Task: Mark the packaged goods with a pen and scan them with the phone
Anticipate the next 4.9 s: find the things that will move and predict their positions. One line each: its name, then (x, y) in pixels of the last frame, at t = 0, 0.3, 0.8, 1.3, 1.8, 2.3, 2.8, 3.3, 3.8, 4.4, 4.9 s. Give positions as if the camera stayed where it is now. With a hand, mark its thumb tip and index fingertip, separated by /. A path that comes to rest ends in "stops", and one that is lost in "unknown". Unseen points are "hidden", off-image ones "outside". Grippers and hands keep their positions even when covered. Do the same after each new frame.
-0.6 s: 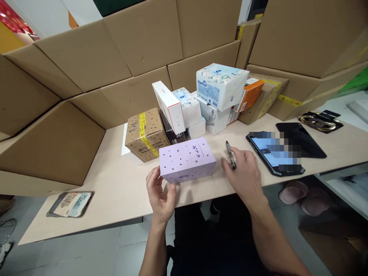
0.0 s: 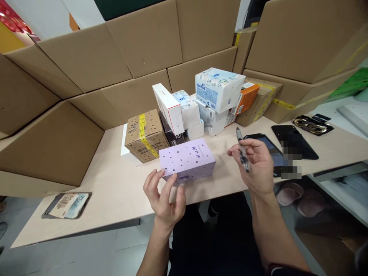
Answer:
purple patterned box: (186, 160) (187, 158) (183, 157) (183, 157) (187, 158) (187, 159) (187, 159) (187, 161) (171, 159) stops
black and grey pen: (243, 151) (246, 146) (213, 139) (209, 139) (237, 152) (218, 160) (218, 162) (218, 162) hidden hidden hidden
rugged black scanner phone: (273, 155) (273, 155) (273, 155) (273, 155) (273, 155) (273, 155) (266, 153) (234, 158) (197, 164) stops
left hand: (178, 186)/(176, 176) (192, 173)/(192, 162) (193, 173)/(192, 163) (193, 173)/(192, 162) (192, 174)/(192, 163) (189, 175)/(190, 166) (189, 174)/(189, 166) (190, 177)/(189, 166) (189, 181)/(180, 159) stops
right hand: (233, 153)/(241, 143) (233, 140)/(220, 137) (195, 143)/(196, 151) (193, 144)/(195, 153) (229, 149)/(224, 139) (226, 158)/(217, 148) (255, 161)/(276, 149) (230, 175)/(252, 152) (198, 180)/(213, 155) stops

